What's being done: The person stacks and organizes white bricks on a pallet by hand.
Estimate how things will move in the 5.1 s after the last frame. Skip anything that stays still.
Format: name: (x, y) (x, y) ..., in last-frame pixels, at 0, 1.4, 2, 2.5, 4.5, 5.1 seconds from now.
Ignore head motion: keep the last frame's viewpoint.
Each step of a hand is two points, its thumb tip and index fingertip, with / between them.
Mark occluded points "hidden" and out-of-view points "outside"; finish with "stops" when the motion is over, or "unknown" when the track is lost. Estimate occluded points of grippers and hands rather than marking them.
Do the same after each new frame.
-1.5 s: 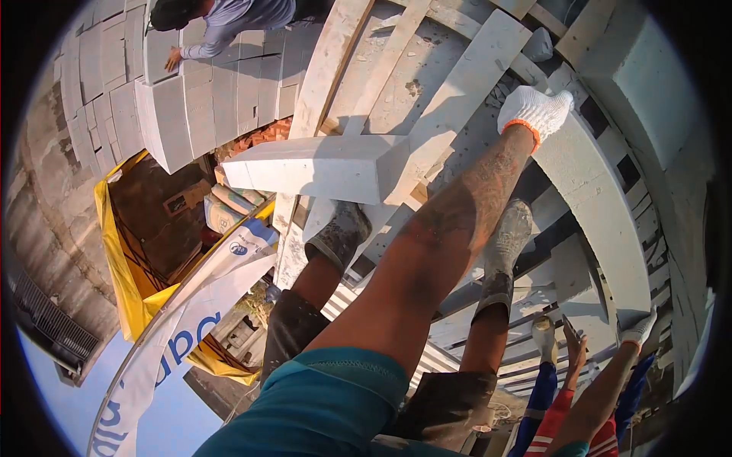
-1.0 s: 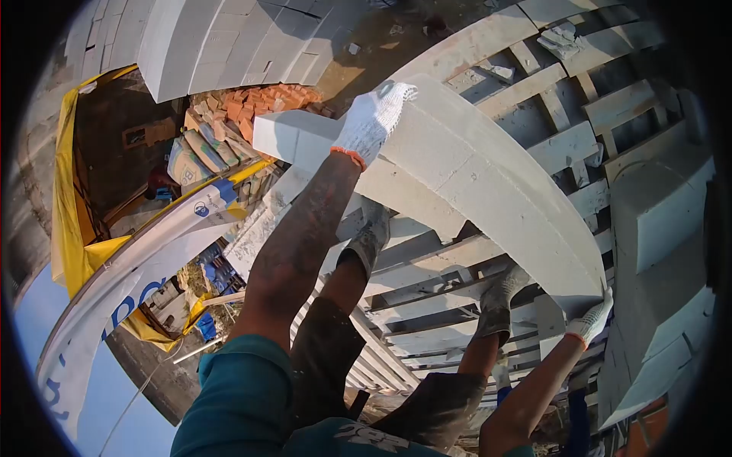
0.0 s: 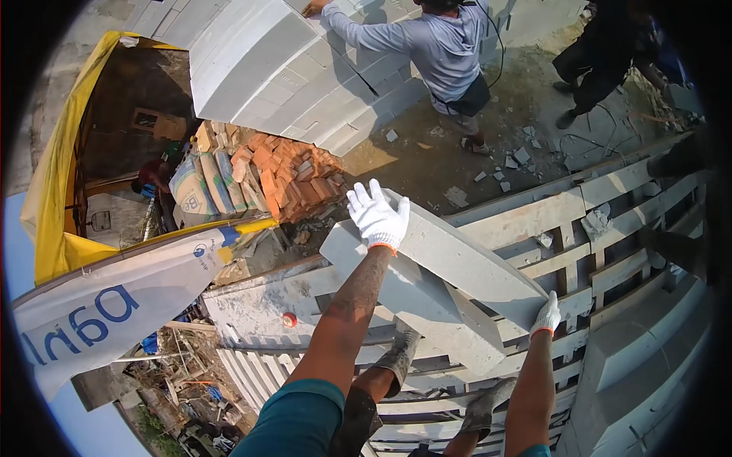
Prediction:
left hand: (403, 200)/(371, 180) (268, 448)/(278, 423) (276, 403)/(281, 392) (253, 411)/(265, 399) (373, 429)/(365, 420) outside
right hand: (556, 291)/(548, 301) outside outside outside outside outside

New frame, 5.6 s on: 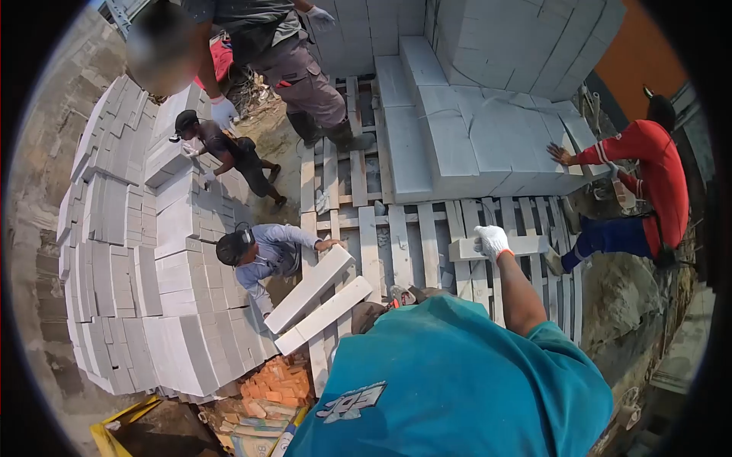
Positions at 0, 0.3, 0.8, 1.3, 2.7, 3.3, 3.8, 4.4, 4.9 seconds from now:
long white concrete block: (509, 247) (509, 247) (509, 247) (496, 237) (346, 266) (303, 301) (303, 296) stops
left hand: (349, 336)/(349, 341) (313, 323)/(318, 328) (350, 307)/(351, 317) (458, 233)/(453, 246) (295, 284)/(300, 287) (265, 320)/(271, 324) (262, 310)/(263, 322) (369, 374)/(372, 379) unknown
right hand: (476, 233)/(476, 239) (485, 305)/(482, 314) (505, 342)/(504, 354) (545, 236)/(546, 244) (404, 221)/(409, 225) (332, 251)/(341, 254) (330, 247)/(344, 250) (434, 290)/(436, 287) unknown

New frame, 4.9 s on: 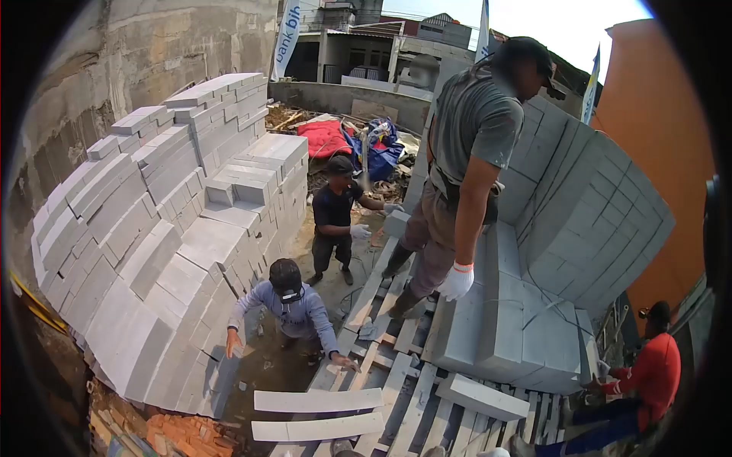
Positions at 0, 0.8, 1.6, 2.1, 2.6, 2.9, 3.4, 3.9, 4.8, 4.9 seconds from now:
long white concrete block: (587, 346) (587, 346) (587, 346) (587, 346) (587, 346) (587, 346) (587, 346) (525, 379) (469, 405) (466, 407)

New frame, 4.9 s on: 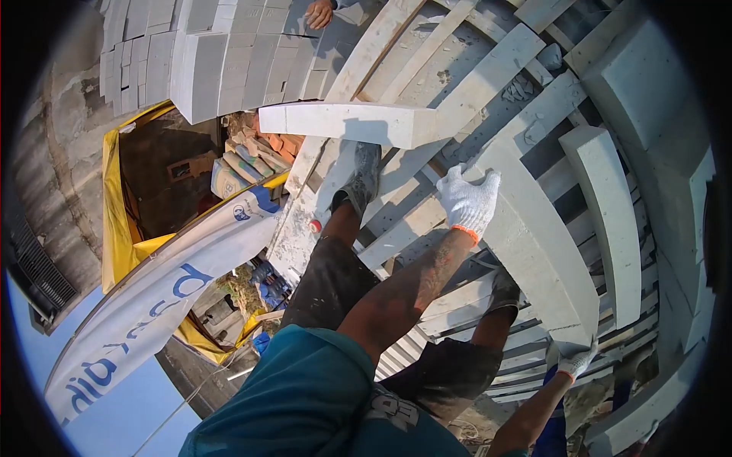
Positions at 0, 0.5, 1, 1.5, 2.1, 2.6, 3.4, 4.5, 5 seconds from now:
long white concrete block: (538, 246) (467, 270) (339, 232) (334, 247) (336, 142) (347, 99) stops
long white concrete block: (643, 409) (643, 409) (643, 409) (643, 409) (643, 409) (643, 409) (643, 409) (561, 252) (511, 243)
left hand: (495, 174)/(463, 171) (357, 216)/(345, 219) (230, 218)/(238, 223) (230, 230)/(237, 237) (255, 123)/(260, 132) (263, 79)/(259, 95) (550, 186)/(522, 172) (536, 206)/(526, 184) (471, 173)/(448, 150)
right hand: (600, 339)/(592, 331) (591, 337)/(582, 332) (550, 331)/(549, 310) (512, 294)/(527, 284) (420, 135)/(426, 150) (423, 94)/(426, 108) (598, 327)/(589, 329) (607, 313)/(596, 307) (577, 355)/(568, 343)

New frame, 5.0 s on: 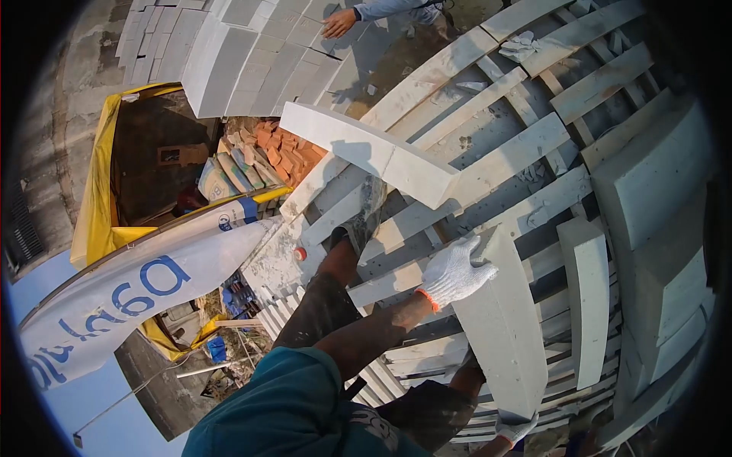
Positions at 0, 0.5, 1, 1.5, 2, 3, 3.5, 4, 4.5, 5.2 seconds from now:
long white concrete block: (503, 320) (363, 233) (311, 220) (335, 179) (318, 179) stops
left hand: (493, 269)/(473, 238) (262, 196)/(264, 183) (255, 180)/(259, 184) (283, 134)/(289, 141) (255, 199)/(259, 201) (167, 226)/(180, 229) (176, 254)/(185, 260) (149, 191)/(161, 189) (164, 203)/(163, 208) (180, 223)/(190, 230)
right hand: (541, 410)/(533, 399) (557, 341)/(547, 328) (445, 278)/(442, 280) (431, 218)/(434, 233) (366, 224)/(375, 240) (306, 307)/(344, 301) (184, 229)/(192, 244) (193, 261)/(208, 269) (219, 259)/(230, 263) (170, 152)/(181, 171)

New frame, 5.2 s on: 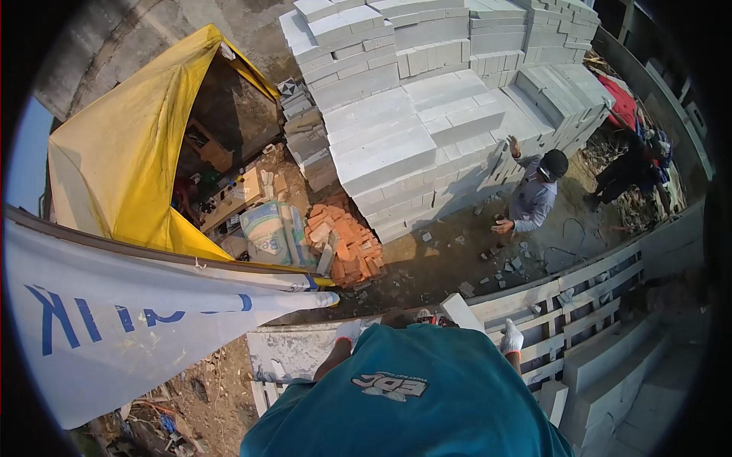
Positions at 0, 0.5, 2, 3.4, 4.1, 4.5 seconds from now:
left hand: (364, 321)/(357, 327) (367, 299)/(364, 307) (372, 300)/(372, 306) (379, 297)/(376, 303) (441, 257)/(438, 265) (415, 275)/(411, 282)
right hand: (510, 319)/(502, 331) (505, 346)/(501, 355) (502, 356)/(494, 366) (480, 387)/(472, 391) (520, 351)/(513, 357) (532, 353)/(522, 357)

